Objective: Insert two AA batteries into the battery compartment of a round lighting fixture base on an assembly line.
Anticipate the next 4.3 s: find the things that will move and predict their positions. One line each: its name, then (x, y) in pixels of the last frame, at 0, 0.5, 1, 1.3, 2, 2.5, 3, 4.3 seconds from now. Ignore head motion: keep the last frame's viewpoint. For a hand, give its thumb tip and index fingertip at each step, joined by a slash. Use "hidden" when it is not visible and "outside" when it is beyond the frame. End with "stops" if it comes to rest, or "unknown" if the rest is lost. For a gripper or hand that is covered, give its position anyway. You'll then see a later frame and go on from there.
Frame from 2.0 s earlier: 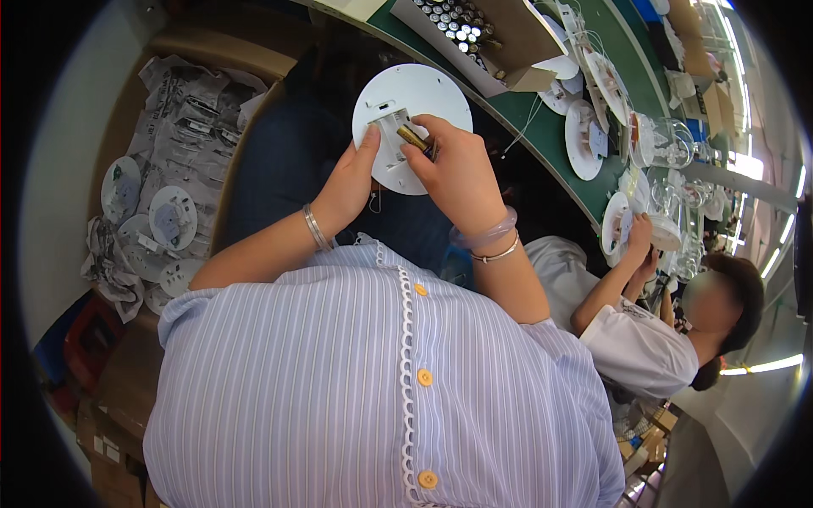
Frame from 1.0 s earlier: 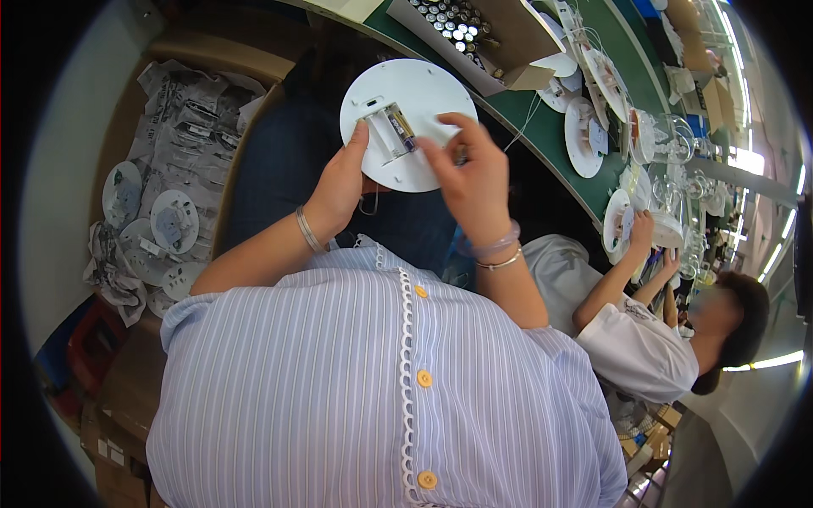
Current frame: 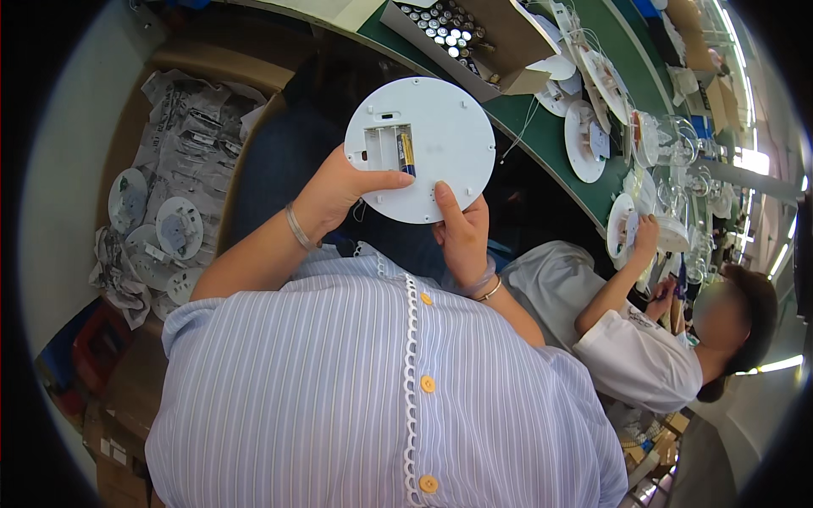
round white lamp base: (419, 149) (416, 155) (426, 139) (409, 144) (414, 164) (417, 177) (409, 181) (407, 137)
gold and blue AA battery: (406, 151) (400, 150) (414, 136) (400, 141) (408, 160) (412, 186) (402, 187) (405, 136)
gold and blue AA battery: hidden hidden hidden (499, 180) (453, 176) (408, 166) (392, 179) (390, 138)
left hand: (409, 181)/(406, 139) (405, 181)/(400, 143) (379, 120)/(401, 117) (374, 118)/(391, 117) (384, 131)/(400, 135) (396, 142)/(411, 141) (394, 143)/(409, 154) (354, 105)/(390, 114)
right hand: (442, 184)/(435, 185) (433, 193)/(426, 192) (458, 182)/(445, 177) (504, 173)/(513, 148) (446, 183)/(451, 160) (414, 171)/(431, 139) (407, 167)/(430, 127) (406, 131)/(411, 110)

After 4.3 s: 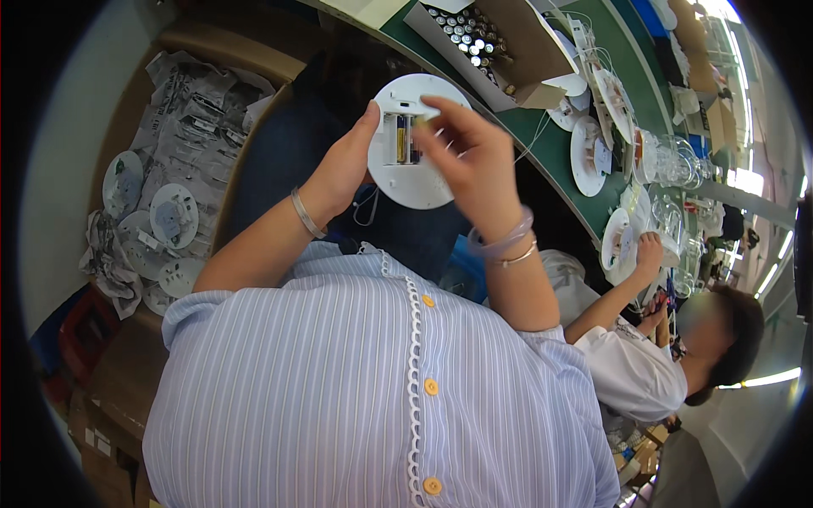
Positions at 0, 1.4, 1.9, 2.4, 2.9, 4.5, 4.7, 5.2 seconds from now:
round white lamp base: (419, 141) (446, 134) (446, 138) (450, 146) (461, 135) (73, 312) (81, 301) (73, 287)
gold and blue AA battery: (417, 140) (432, 135) (431, 137) (437, 144) (431, 128) (182, 422) (189, 410) (215, 389)
gold and blue AA battery: (401, 140) (416, 132) (414, 134) (421, 140) (413, 133) (151, 442) (158, 432) (182, 406)
gold and blue AA battery: hidden (401, 132) (399, 134) (406, 140) (396, 142) (121, 455) (125, 451) (152, 419)
left hand: (370, 104)/(402, 115) (420, 151)/(427, 126) (419, 151)/(424, 123) (427, 157)/(431, 128) (394, 117)/(430, 114) (211, 464)/outside (218, 469)/outside (220, 425)/(136, 471)
right hand: (423, 136)/(429, 115) (476, 154)/(509, 127) (476, 157)/(503, 132) (485, 164)/(503, 140) (506, 159)/(474, 131) (386, 250)/(360, 218) (381, 243)/(353, 219) (375, 257)/(355, 233)

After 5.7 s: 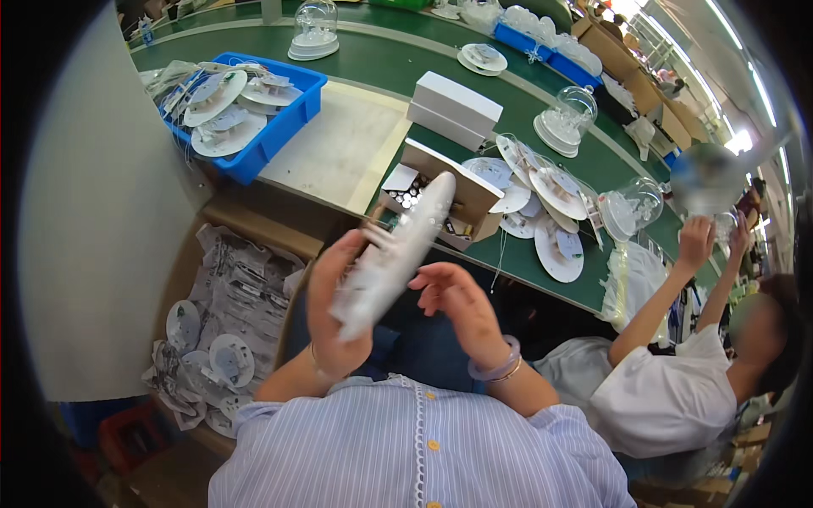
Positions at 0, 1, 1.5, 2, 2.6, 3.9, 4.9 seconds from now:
round white lamp base: (395, 254) (545, 188) stops
round white lamp base: (231, 361) (231, 361) (231, 361) (231, 361) (245, 360) (362, 297) (392, 281)
gold and blue AA battery: hidden hidden hidden hidden hidden (466, 303) (479, 278)
left hand: (372, 305)/(356, 254) (369, 277)/(341, 231) (359, 272)/(345, 237) (270, 288)/(264, 275) (238, 346)/(227, 352) (339, 261)/(372, 260) (378, 281)/(389, 276)
right hand: (447, 293)/(423, 266) (548, 206)/(551, 195) (545, 234)/(546, 229) (458, 214)/(453, 192) (452, 215)/(455, 198) (463, 280)/(459, 288) (472, 283)/(474, 271)

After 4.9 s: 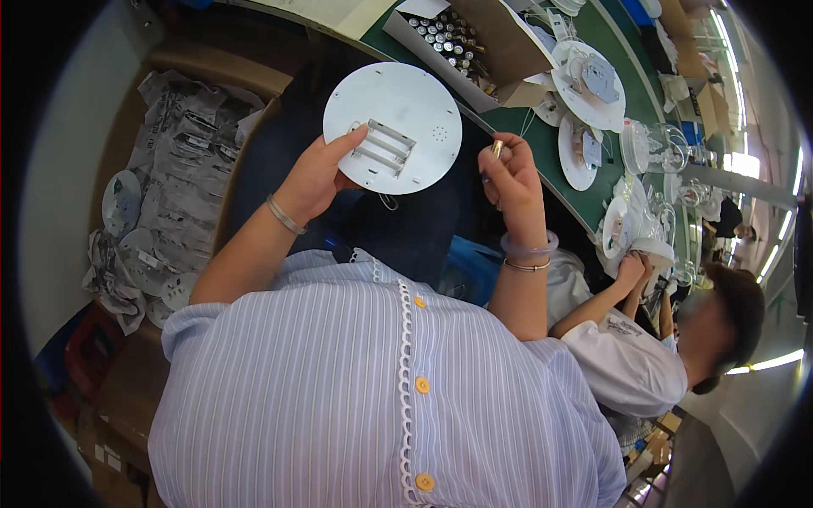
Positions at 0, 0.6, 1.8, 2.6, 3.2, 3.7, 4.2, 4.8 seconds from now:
round white lamp base: (393, 128) (412, 146) (410, 137) (418, 142) (421, 133) (419, 127) (409, 116) (522, 160)
gold and blue AA battery: (497, 152) (423, 160) (414, 149) (415, 153) (412, 146) (410, 140) (400, 136) (513, 185)
gold and blue AA battery: hidden hidden (498, 159) (427, 167) (415, 160) (406, 156) (398, 156) (502, 198)
left hand: (363, 128)/(376, 124) (388, 146)/(399, 144) (397, 148)/(406, 142) (377, 134)/(408, 143) (391, 148)/(403, 142) (386, 139)/(394, 120) (380, 142)/(385, 114) outside
right hand: (488, 157)/(489, 142) (423, 165)/(434, 148) (485, 154)/(506, 119) (442, 185)/(435, 163) (414, 185)/(405, 159) (435, 167)/(440, 138) (434, 168)/(435, 134) (534, 202)/(528, 163)

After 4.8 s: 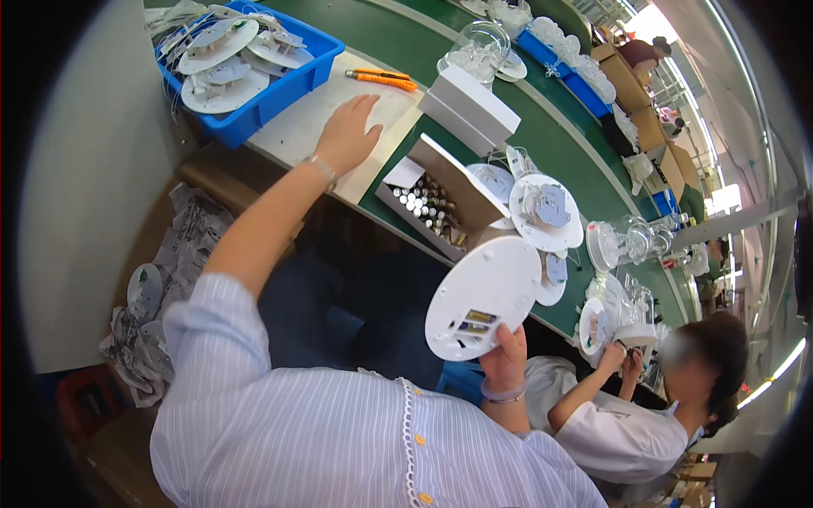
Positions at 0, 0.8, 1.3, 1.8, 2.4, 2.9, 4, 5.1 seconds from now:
round white lamp base: (483, 298) (475, 304) (452, 297) (422, 277) (344, 260) (363, 253) (376, 261) (266, 193)
gold and blue AA battery: (481, 316) (474, 321) (453, 314) (425, 288) (346, 268) (371, 261) (385, 274) (255, 202)
gold and blue AA battery: (474, 328) (466, 332) (449, 328) (427, 303) (351, 280) (375, 273) (388, 287) (269, 216)
gold and blue AA battery: hidden hidden hidden hidden (435, 204) (441, 203) (391, 298) (282, 229)
orange utility knife: (382, 79) (338, 99) (301, 123) stops
left hand: (379, 126)/(376, 98) (342, 126)/(344, 122) (397, 280)/(416, 271) (380, 279)/(394, 267) (309, 265)/(324, 255) (331, 259)/(347, 250) (345, 271)/(358, 258) (209, 247)/(234, 208)
right hand: (498, 328)/(494, 296) (494, 330)/(488, 300) (482, 326)/(476, 299) (467, 334)/(459, 303) (437, 204)/(445, 203) (441, 204)/(446, 197) (408, 291)/(410, 268) (398, 350)/(384, 346)

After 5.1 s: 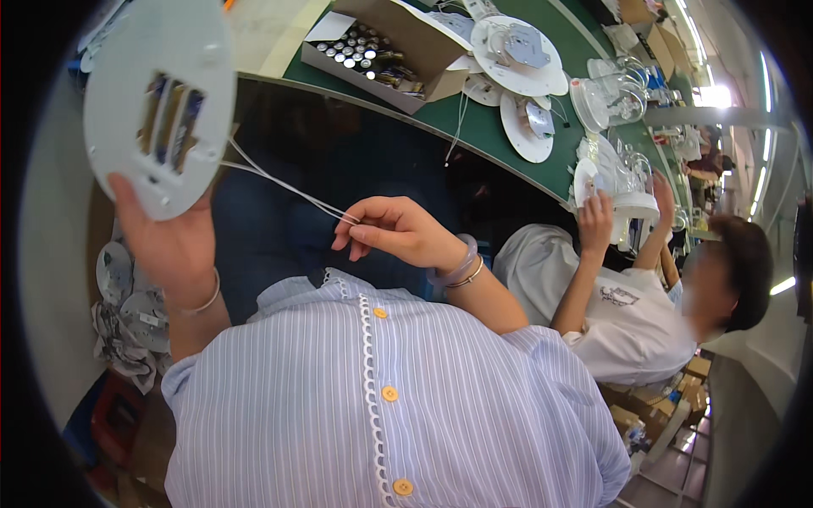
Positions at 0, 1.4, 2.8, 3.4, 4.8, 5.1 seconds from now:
round white lamp base: (160, 99) (351, 135) (582, 99) hidden hidden hidden
round white lamp base: hidden hidden hidden hidden (167, 194) (291, 156)
gold and blue AA battery: (150, 114) (363, 175) hidden hidden hidden hidden
gold and blue AA battery: (169, 122) (370, 194) hidden hidden hidden hidden
gold and blue AA battery: (187, 130) (375, 210) hidden hidden hidden hidden
gold and blue AA batteries: hidden hidden hidden (403, 63) (396, 110) (394, 130)
left hand: (112, 187)/(132, 134) (262, 185)/(283, 145) (163, 193)/(158, 180) (209, 259)/(202, 253) (145, 197)/(129, 167) (243, 149)/(242, 118)
right hand: (355, 232)/(339, 231) (453, 180)/(425, 161) (578, 106)/(587, 102) (403, 67)/(411, 60) (413, 123)/(387, 104) (366, 144)/(375, 133)

